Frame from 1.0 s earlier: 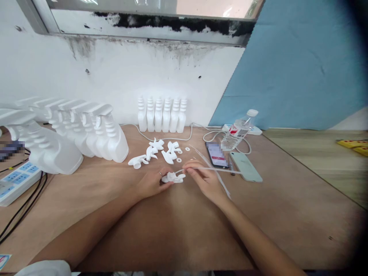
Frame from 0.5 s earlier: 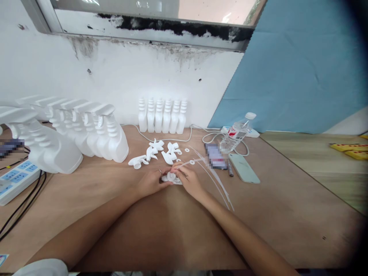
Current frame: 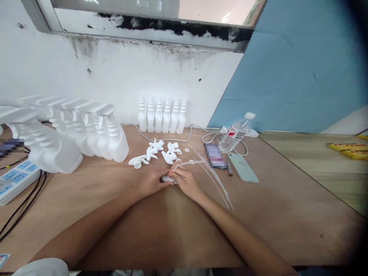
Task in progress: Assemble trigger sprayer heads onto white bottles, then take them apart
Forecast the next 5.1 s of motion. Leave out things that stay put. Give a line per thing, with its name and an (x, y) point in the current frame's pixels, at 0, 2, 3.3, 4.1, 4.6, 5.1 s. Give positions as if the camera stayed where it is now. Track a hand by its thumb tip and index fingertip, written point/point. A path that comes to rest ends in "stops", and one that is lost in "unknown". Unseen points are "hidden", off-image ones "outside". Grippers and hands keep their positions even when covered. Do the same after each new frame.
white trigger sprayer head: (168, 179) (187, 164) (252, 148) (245, 147) (202, 151) (197, 137)
clear plastic dip tube: (186, 163) hidden (212, 154) (209, 157) hidden hidden
white plastic bottle: (143, 117) (142, 111) (165, 169) (166, 174) (170, 175) (183, 172)
left hand: (173, 183)/(173, 176) (144, 122)/(138, 122) (149, 166)/(147, 160) (151, 170)/(149, 163) (154, 171)/(153, 164) (168, 182)/(167, 167)
right hand: (171, 172)/(171, 179) (188, 163)/(190, 164) (259, 150)/(255, 152) (252, 149)/(248, 151) (208, 156)/(204, 156) (197, 146)/(199, 137)

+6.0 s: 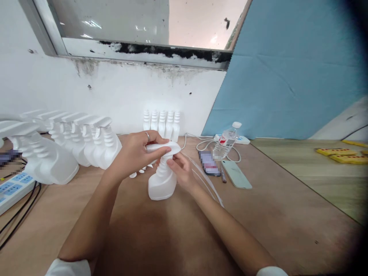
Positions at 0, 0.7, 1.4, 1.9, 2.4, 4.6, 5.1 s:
white trigger sprayer head: (166, 149) (167, 150) (167, 150) (171, 149) (172, 150) (24, 134) (24, 134)
white plastic bottle: (162, 182) (160, 183) (160, 183) (166, 184) (168, 185) (61, 166) (61, 166)
left hand: (170, 149)/(165, 148) (170, 149)/(163, 150) (171, 150)/(163, 151) (157, 141)/(156, 150) (158, 190)/(155, 183) (91, 189)/(80, 206) (136, 176)/(137, 169)
right hand: (166, 160)/(163, 154) (163, 162)/(165, 150) (161, 161)/(166, 152) (154, 166)/(166, 160) (161, 163)/(168, 162) (141, 200)/(136, 196) (180, 174)/(173, 174)

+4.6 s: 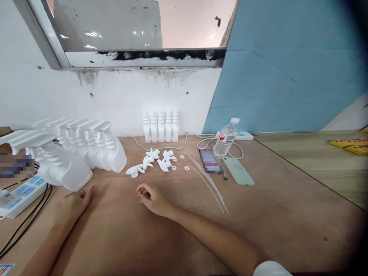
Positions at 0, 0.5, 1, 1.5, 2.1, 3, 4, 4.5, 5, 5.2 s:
white trigger sprayer head: (135, 170) (137, 170) (159, 183) (165, 179) (164, 180) (161, 180) (160, 180) (161, 178) (165, 179) (165, 179)
small white ring washer: (174, 168) (174, 168) (171, 173) (169, 175) (170, 170) (163, 176) hidden hidden hidden hidden
left hand: (95, 189)/(86, 204) (138, 176)/(138, 169) (161, 189)/(160, 182) (168, 188)/(168, 180) (168, 188)/(169, 180) (164, 184)/(165, 179) (164, 183)/(166, 182) (163, 183)/(165, 177) (164, 183)/(168, 179) (164, 184)/(167, 181)
right hand: (142, 198)/(137, 194) (179, 173)/(173, 172) (174, 174)/(171, 174) (177, 178)/(167, 174) (174, 171)/(175, 173) (167, 181)/(164, 181) (166, 181)/(164, 180) (165, 180)/(161, 176) (183, 167)/(181, 168) (193, 168)/(194, 168)

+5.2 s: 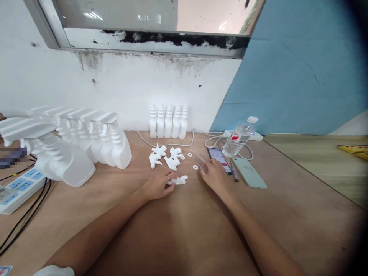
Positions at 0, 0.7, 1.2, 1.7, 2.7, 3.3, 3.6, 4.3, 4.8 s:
white trigger sprayer head: (178, 180) (177, 180) (177, 179) (176, 180) (175, 179) (163, 190) (169, 185) (187, 164) (268, 128)
clear plastic dip tube: hidden (222, 180) (206, 167) (203, 170) (175, 155) (211, 190) (217, 208) (178, 211) (214, 147)
white plastic bottle: (153, 123) (153, 123) (153, 123) (153, 123) (153, 123) (153, 123) (153, 123) (152, 118) (163, 157)
left hand: (174, 184)/(177, 181) (175, 185)/(176, 174) (176, 185)/(179, 177) (176, 186)/(180, 176) (177, 183)/(176, 171) (169, 184)/(175, 171) (175, 170)/(175, 165) (155, 128)/(151, 124) (154, 165)/(155, 153)
right hand: (203, 168)/(203, 167) (210, 160)/(208, 153) (187, 171)/(182, 173) (183, 174)/(178, 175) (182, 172)/(176, 170) (183, 170)/(177, 185) (175, 186)/(177, 190) (189, 168)/(185, 171) (261, 140)/(253, 130)

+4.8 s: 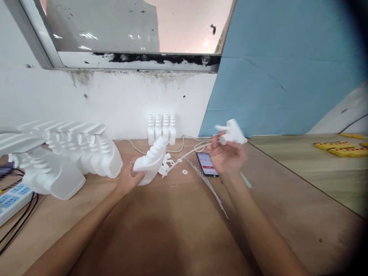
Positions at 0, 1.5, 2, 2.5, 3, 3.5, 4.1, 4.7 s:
white trigger sprayer head: (232, 133) (168, 152) (158, 161) stops
white plastic bottle: (149, 163) (157, 187) (156, 191) stops
left hand: (141, 172)/(143, 160) (152, 201)/(155, 184) (140, 175)/(146, 156) (163, 159)/(163, 153) (163, 161)/(162, 157) stops
right hand: (228, 143)/(222, 135) (168, 169)/(161, 162) (164, 177)/(155, 172) (162, 173)/(155, 173) (151, 174)/(154, 158) (154, 174)/(158, 158) (153, 174)/(159, 158) (161, 173)/(159, 158)

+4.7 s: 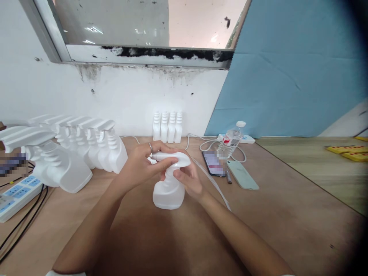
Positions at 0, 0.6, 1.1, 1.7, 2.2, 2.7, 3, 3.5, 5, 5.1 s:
white trigger sprayer head: (174, 159) (173, 160) (178, 162) (171, 173) (43, 152) (45, 144) (49, 144) stops
white plastic bottle: (168, 192) (169, 192) (173, 195) (168, 205) (81, 180) (79, 172) stops
white trigger sprayer head: (151, 164) (151, 164) (151, 164) (151, 164) (151, 164) (151, 164) (151, 164) (152, 163) (162, 186) (161, 186)
small white ring washer: hidden hidden hidden (192, 171) (192, 171) (192, 171) (192, 171) (191, 170) (166, 179) (166, 179)
left hand: (178, 159)/(174, 156) (173, 160)/(162, 161) (157, 203)/(158, 186) (160, 209)/(153, 202) (86, 192)/(69, 181) (84, 182)/(62, 173) (104, 182)/(99, 180) (158, 174)/(156, 165) (165, 190)/(168, 185) (165, 189)/(168, 185)
right hand: (174, 171)/(170, 156) (166, 171)/(166, 171) (166, 182)/(160, 176) (158, 192)/(151, 186) (146, 220)/(136, 206) (145, 220)/(139, 208) (155, 201)/(150, 202) (193, 171)/(188, 168) (170, 188)/(165, 183) (170, 187)/(164, 184)

